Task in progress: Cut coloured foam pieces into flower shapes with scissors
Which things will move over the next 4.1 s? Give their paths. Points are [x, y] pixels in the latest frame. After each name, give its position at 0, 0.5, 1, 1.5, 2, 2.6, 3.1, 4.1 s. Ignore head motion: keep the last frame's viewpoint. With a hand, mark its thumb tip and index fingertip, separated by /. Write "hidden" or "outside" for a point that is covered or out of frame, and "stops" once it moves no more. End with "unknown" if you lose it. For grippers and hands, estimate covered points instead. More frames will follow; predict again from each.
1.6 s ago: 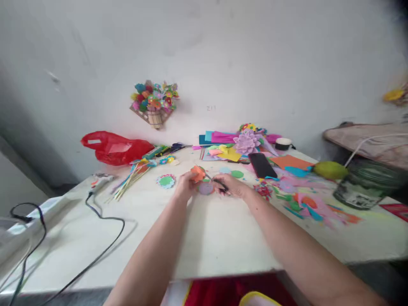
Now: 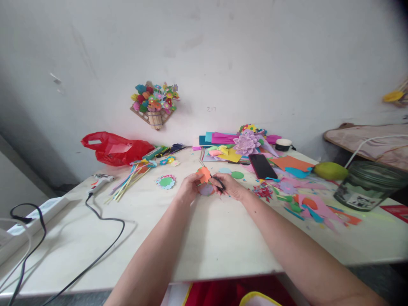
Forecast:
left hand: [202, 176]/[202, 174] [201, 176]/[201, 173] [202, 177]/[197, 179] stops
right hand: [209, 180]/[213, 184] [206, 185]/[209, 184] [213, 180]/[216, 183] [217, 184]/[220, 187] [219, 188]/[218, 187] [219, 187]/[220, 189] stops

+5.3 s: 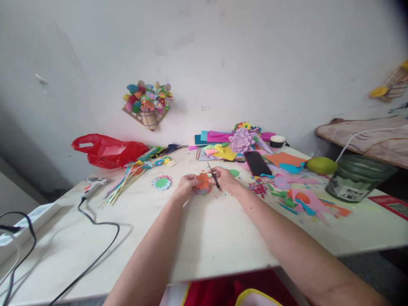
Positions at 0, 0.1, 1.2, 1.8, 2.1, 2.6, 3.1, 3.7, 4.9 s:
orange foam flower: [203, 181] [203, 180] [194, 173] stops
left hand: [203, 182]/[200, 183] [203, 182]/[200, 183] [194, 175]/[192, 175] [195, 175]/[193, 175] [195, 176]/[193, 175] [194, 175]/[192, 175] [194, 175]/[193, 174] [193, 176]/[194, 173] [194, 176]/[197, 172]
right hand: [208, 181]/[207, 173] [208, 181]/[208, 174] [205, 183]/[210, 188] stops

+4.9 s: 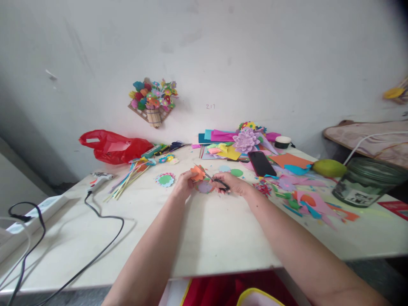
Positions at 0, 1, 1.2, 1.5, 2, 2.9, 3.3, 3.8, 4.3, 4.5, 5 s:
orange foam flower: [198, 173] [202, 174] [202, 174] [202, 175] [201, 175] [200, 176] [204, 179] [209, 184] [204, 175] [201, 173] [198, 172]
black-handled scissors: [215, 180] [213, 177] [214, 176] [213, 176] [213, 178] [216, 177] [219, 170] [218, 173] [216, 171] [216, 173] [214, 177]
left hand: [197, 174]/[200, 171] [202, 175]/[202, 173] [202, 175]/[203, 173] [202, 175]/[202, 173] [200, 175]/[201, 173] [200, 176]/[196, 178] [203, 179]/[201, 180] [209, 185]/[205, 183] [205, 177]/[202, 177] [202, 175]/[200, 174] [199, 173]/[197, 172]
right hand: [210, 185]/[214, 187] [208, 181]/[212, 184] [208, 181]/[211, 185] [207, 183]/[210, 184] [207, 185]/[210, 184] [207, 183]/[212, 181] [211, 176]/[213, 170] [212, 178]/[212, 170] [209, 177]/[211, 172] [210, 175]/[213, 178] [209, 180]/[213, 187]

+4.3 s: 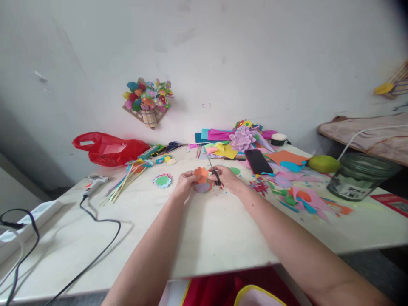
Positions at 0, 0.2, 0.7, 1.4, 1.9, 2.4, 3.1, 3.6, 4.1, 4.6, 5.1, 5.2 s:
black-handled scissors: [214, 171] [213, 172] [212, 177] stops
left hand: [202, 177]/[200, 177] [199, 175]/[197, 174] [196, 173]/[194, 172] [196, 173]/[196, 170] [196, 173]/[196, 170] [196, 173]/[195, 171] [194, 173]/[194, 171] [194, 173]/[195, 171] [196, 174]/[198, 171] stops
right hand: [207, 177]/[208, 172] [207, 175]/[210, 178] [206, 180]/[210, 186] [205, 182]/[210, 186] [205, 183]/[210, 186] [205, 182]/[210, 186] [205, 184]/[210, 187] [205, 184]/[210, 187] [207, 181]/[211, 186] [206, 182]/[210, 185] stops

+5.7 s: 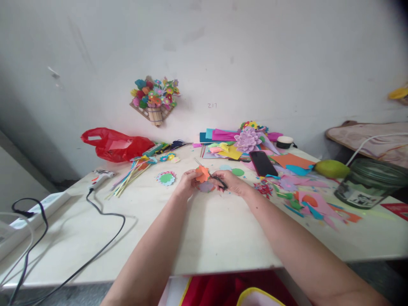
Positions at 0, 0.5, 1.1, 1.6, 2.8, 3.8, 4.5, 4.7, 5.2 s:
orange foam flower: [202, 173] [202, 174] [207, 178] [210, 182] [199, 171] stops
black-handled scissors: [214, 177] [216, 175] [220, 169] [220, 171] [215, 176] [216, 179] stops
left hand: [202, 174]/[201, 174] [201, 175]/[199, 175] [207, 178]/[203, 180] [209, 183]/[207, 182] [199, 173]/[198, 172] [200, 173]/[200, 170] stops
right hand: [208, 184]/[211, 183] [208, 180]/[212, 178] [213, 176]/[214, 169] [214, 178]/[214, 169] [211, 179]/[214, 187] [210, 184]/[216, 186] stops

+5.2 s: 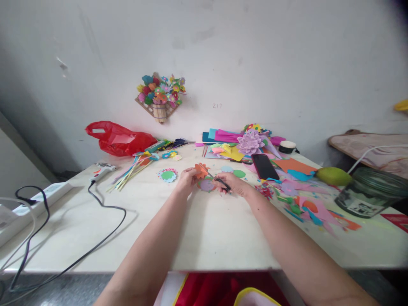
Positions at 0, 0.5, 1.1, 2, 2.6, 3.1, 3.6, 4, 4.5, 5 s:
orange foam flower: [201, 171] [201, 171] [201, 172] [202, 172] [205, 173] [205, 173] [205, 173] [204, 174] [206, 176] [209, 177]
left hand: [201, 172]/[204, 168] [201, 172]/[204, 167] [201, 172]/[204, 169] [202, 173]/[205, 168] [206, 174]/[207, 173] [206, 174]/[207, 172] [205, 174]/[206, 172] [204, 174]/[203, 174] [205, 177]/[206, 176] [209, 178]/[209, 178]
right hand: [210, 185]/[216, 186] [211, 185]/[215, 186] [211, 183]/[215, 187] [210, 180]/[215, 184] [211, 180]/[215, 184] [210, 180]/[213, 183] [209, 182]/[212, 182] [208, 183]/[212, 182] [212, 178]/[214, 176] [218, 178]/[217, 177]

